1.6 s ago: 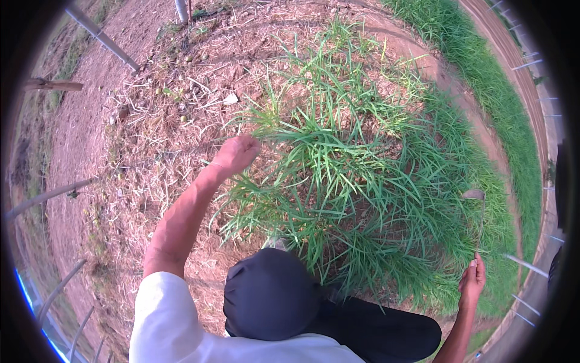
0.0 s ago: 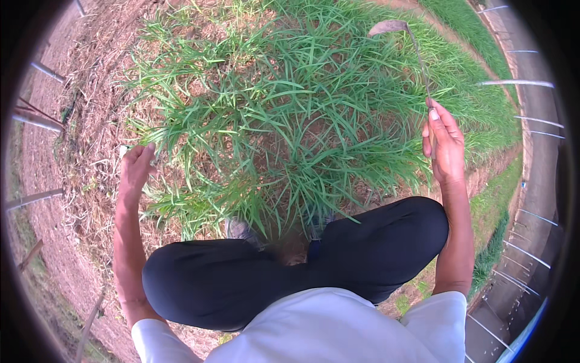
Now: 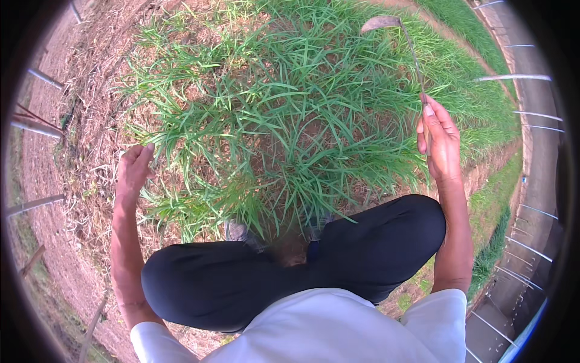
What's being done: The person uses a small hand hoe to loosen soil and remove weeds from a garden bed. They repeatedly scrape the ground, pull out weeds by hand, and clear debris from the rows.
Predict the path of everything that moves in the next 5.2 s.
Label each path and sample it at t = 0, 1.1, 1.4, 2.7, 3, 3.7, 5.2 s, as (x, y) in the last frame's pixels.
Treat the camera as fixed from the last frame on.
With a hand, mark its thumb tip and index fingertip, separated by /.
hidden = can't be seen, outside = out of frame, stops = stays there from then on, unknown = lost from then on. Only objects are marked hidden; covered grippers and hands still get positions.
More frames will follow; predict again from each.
small hand hoe with wooden handle: (416, 64) (426, 116) (429, 123) (385, 55) (300, 44) (245, 64) (269, 61)
left hand: (151, 147)/(150, 161) (329, 137)/(328, 135) (324, 141)/(323, 140) (260, 129)/(264, 109) (259, 77)/(254, 80) (181, 60)/(184, 63) (191, 56)/(188, 66)
right hand: (428, 110)/(422, 99) (420, 147)/(415, 139) (422, 157)/(418, 148) (392, 102)/(386, 86) (329, 92)/(325, 84) (305, 99)/(291, 96) (313, 93)/(313, 101)

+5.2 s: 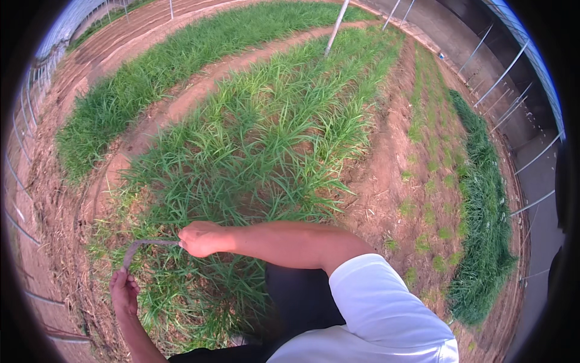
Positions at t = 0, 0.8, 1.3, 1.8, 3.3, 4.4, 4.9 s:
small hand hoe with wooden handle: (152, 242) (154, 241) (156, 231) (154, 238) (157, 235) (160, 238) (167, 245)
left hand: (120, 267)/(124, 273) (116, 266)/(118, 269) (124, 306)/(125, 311) (134, 340)/(133, 341) (168, 293)/(163, 287) (172, 296)/(166, 289) (176, 295)/(171, 288)

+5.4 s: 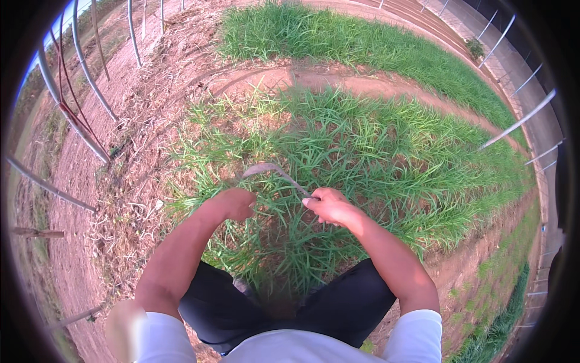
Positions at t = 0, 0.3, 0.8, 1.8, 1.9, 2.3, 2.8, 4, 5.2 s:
small hand hoe with wooden handle: (291, 181) (296, 184) (294, 194) (321, 153) (327, 150) (303, 159) (295, 162) (298, 168) (289, 153)
left hand: (252, 215)/(250, 204) (253, 215)/(254, 205) (254, 217)/(253, 211) (232, 201)/(229, 195) (232, 202)/(228, 196) (236, 185)/(225, 184) (220, 183)/(226, 179) (234, 185)/(239, 183) (293, 198)/(282, 205)
right hand: (305, 200)/(314, 207) (309, 202)/(317, 208) (311, 211)/(320, 215) (328, 181)/(330, 184) (332, 178)/(333, 182) (312, 184)/(314, 187) (305, 187)/(308, 190) (311, 191)/(312, 194) (288, 198)/(293, 192)

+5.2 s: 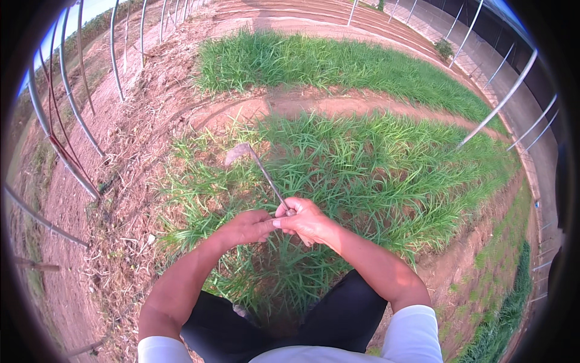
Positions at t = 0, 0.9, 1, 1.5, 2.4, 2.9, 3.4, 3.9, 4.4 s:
small hand hoe with wooden handle: (270, 181) (278, 180) (280, 178) (294, 167) (299, 165) (302, 162) (288, 172) (281, 177) (282, 178)
left hand: (278, 222)/(269, 230) (282, 221)/(275, 224) (282, 219)/(275, 223) (285, 208)/(286, 218) (288, 205)/(295, 221) (287, 204)/(296, 224) (275, 216)/(271, 222) (279, 220)/(281, 219) (286, 223)/(289, 220)
right hand: (274, 223)/(278, 217) (281, 221)/(285, 215) (282, 220)/(287, 214) (286, 211)/(294, 204) (290, 207)/(299, 201) (291, 206)/(299, 199) (284, 215)/(291, 210) stops

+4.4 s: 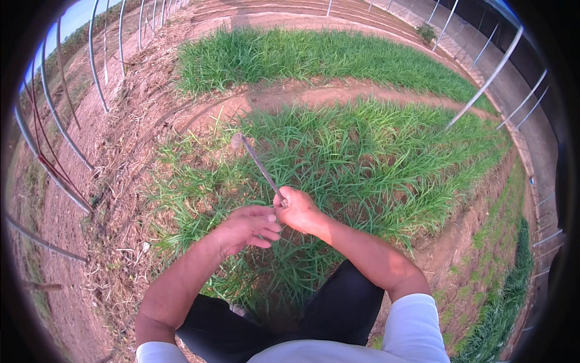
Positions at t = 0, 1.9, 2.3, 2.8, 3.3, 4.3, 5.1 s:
small hand hoe with wooden handle: (266, 172) (280, 165) (279, 165) (267, 172) (264, 175) (255, 188) (256, 188)
left hand: (273, 217)/(276, 214) (281, 222)/(278, 203) (278, 220)/(274, 204) (258, 210)/(257, 206) (261, 213)/(260, 216) stops

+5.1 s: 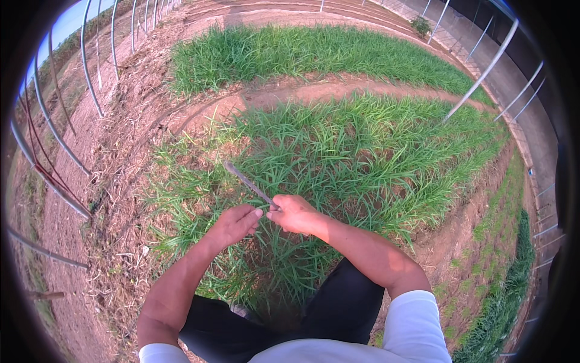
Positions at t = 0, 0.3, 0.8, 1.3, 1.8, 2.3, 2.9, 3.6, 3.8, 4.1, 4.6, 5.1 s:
small hand hoe with wooden handle: (253, 188) (253, 187) (254, 189) (254, 191) (254, 191) (246, 195) (233, 201) stops
left hand: (259, 213)/(258, 218) (260, 213)/(258, 218) (261, 215)/(258, 220) (261, 217)/(258, 221) (262, 219)/(257, 225) (254, 204)/(258, 214) (247, 195)/(257, 205) (248, 196)/(256, 205) (247, 195)/(255, 205) (244, 195)/(252, 207) stops
right hand: (269, 215)/(276, 214) (270, 214)/(276, 214) (274, 214)/(276, 213) (270, 218)/(277, 216) (269, 217)/(277, 217) (265, 222)/(274, 222) (260, 228)/(271, 226) (260, 225)/(268, 223) (261, 217)/(269, 214) (277, 178)/(283, 198) (285, 169)/(294, 196) (285, 173)/(277, 196)

